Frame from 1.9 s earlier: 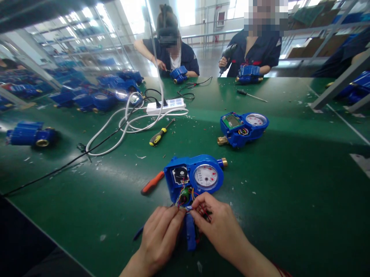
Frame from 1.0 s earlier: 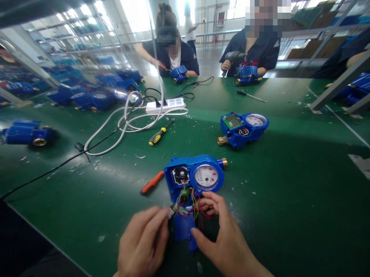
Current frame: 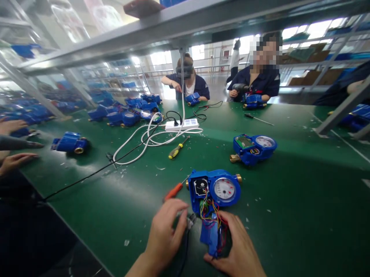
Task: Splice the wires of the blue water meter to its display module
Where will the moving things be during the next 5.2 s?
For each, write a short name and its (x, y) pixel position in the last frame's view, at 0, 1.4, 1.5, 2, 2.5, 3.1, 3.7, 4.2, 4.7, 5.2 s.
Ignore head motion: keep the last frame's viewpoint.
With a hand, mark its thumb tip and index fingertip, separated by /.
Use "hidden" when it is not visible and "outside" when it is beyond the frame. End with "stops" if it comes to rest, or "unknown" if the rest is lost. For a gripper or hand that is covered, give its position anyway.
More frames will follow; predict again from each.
blue display module: (214, 235) (226, 232) (225, 231) (221, 229) (219, 230) (218, 231) (218, 231) (222, 238) (220, 238) (225, 238)
left hand: (185, 211)/(189, 207) (211, 220)/(211, 227) (211, 220)/(210, 228) (209, 221)/(208, 224) (208, 222)/(208, 226) (207, 213)/(206, 217) (184, 209)/(181, 214) (205, 213)/(210, 214) (210, 214)/(211, 221) (210, 214)/(214, 220)
right hand: (212, 251)/(217, 216) (230, 248)/(224, 210) (230, 247)/(222, 211) (223, 234)/(218, 215) (224, 236)/(218, 215) (219, 237)/(220, 215) (221, 235)/(222, 214) (216, 253)/(224, 218) (225, 223)/(221, 213) (221, 217)/(217, 221)

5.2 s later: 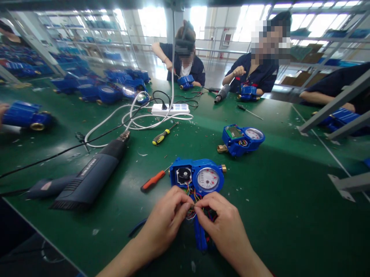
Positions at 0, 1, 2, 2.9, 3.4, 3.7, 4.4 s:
left hand: (189, 205)/(192, 210) (190, 210)/(195, 210) (190, 205)/(192, 209) (188, 223)/(191, 210) (191, 209)/(193, 215) (167, 198)/(166, 193) (183, 205)/(184, 215)
right hand: (201, 207)/(196, 211) (201, 208)/(195, 216) (201, 209)/(194, 215) (203, 201)/(201, 208) (197, 213)/(195, 210) (194, 212)/(191, 213) (191, 217)/(196, 217)

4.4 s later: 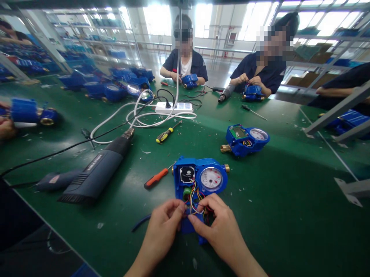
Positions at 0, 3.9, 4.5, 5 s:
blue display module: (194, 225) (201, 228) stops
right hand: (194, 215)/(199, 215) (204, 239)/(214, 228) stops

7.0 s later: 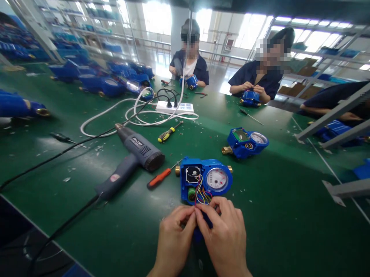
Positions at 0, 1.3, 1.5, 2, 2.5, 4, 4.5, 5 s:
blue display module: (199, 227) (197, 214) stops
left hand: (199, 214)/(202, 212) (188, 208)/(187, 210) (191, 206)/(195, 198) (186, 205)/(194, 205) (196, 203)/(198, 203) (194, 205)/(193, 215) (195, 208)/(196, 218) (197, 209)/(197, 219)
right hand: (202, 207)/(199, 207) (204, 199)/(202, 201) (203, 200)/(202, 203) (202, 205)/(200, 204) (205, 204)/(201, 211) (204, 206)/(200, 203) (200, 206)/(196, 205) (201, 208)/(197, 205)

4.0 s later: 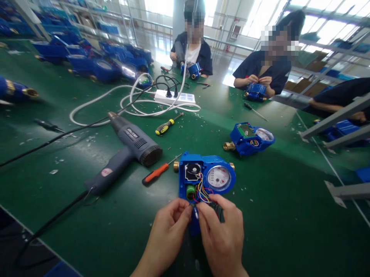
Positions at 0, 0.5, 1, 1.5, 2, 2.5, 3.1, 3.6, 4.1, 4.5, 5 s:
blue display module: (197, 222) (197, 222) (197, 222) (197, 222) (197, 222) (208, 222) (214, 226) (208, 227) stops
bundle of colored wires: (201, 195) (202, 195) (201, 195) (201, 195) (202, 196) (207, 198) (208, 200) (204, 195) stops
left hand: (193, 205)/(191, 215) (193, 208)/(194, 219) (196, 209)/(196, 221) (193, 208)/(191, 218) (190, 205)/(190, 215) (183, 207)/(181, 210) (195, 204)/(200, 201) (193, 205)/(201, 202) (190, 202)/(195, 200) (195, 206)/(200, 205) (179, 202)/(179, 200)
right hand: (204, 207)/(200, 204) (200, 207)/(195, 205) (200, 208)/(196, 205) (202, 206)/(198, 204) (205, 208)/(201, 206) (222, 237)/(227, 231) (219, 232)/(222, 219) (207, 206)/(202, 204) (207, 207)/(201, 209) stops

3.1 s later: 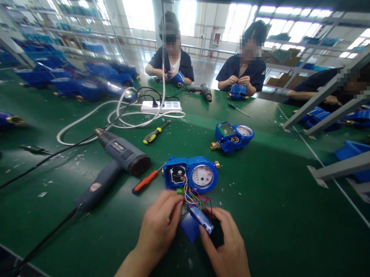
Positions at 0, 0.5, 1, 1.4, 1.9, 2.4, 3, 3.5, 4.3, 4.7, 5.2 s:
blue display module: (197, 222) (188, 222) (188, 222) (188, 222) (188, 222) (194, 222) (202, 219) (207, 227) (197, 230) (196, 230) (186, 236)
bundle of colored wires: (194, 199) (189, 195) (189, 195) (189, 195) (189, 195) (192, 198) (187, 200) (186, 201) (184, 202) stops
left hand: (181, 205)/(185, 201) (179, 205)/(186, 202) (177, 203)/(181, 201) (180, 206)/(185, 205) (164, 204)/(165, 202) (177, 213)/(176, 211) (197, 221)/(191, 210) (198, 219)/(197, 207) (188, 211)/(185, 212) (186, 215)/(183, 214) (178, 216)/(178, 213)
right hand: (206, 227)/(209, 215) (190, 204)/(187, 203) (192, 205)/(187, 208) (192, 206)/(187, 208) (193, 206)/(187, 207) (204, 225)/(213, 206) (200, 246)/(197, 228) (203, 242)/(218, 203) (190, 248)/(209, 215) (202, 214)/(204, 212) (182, 218)/(183, 213)

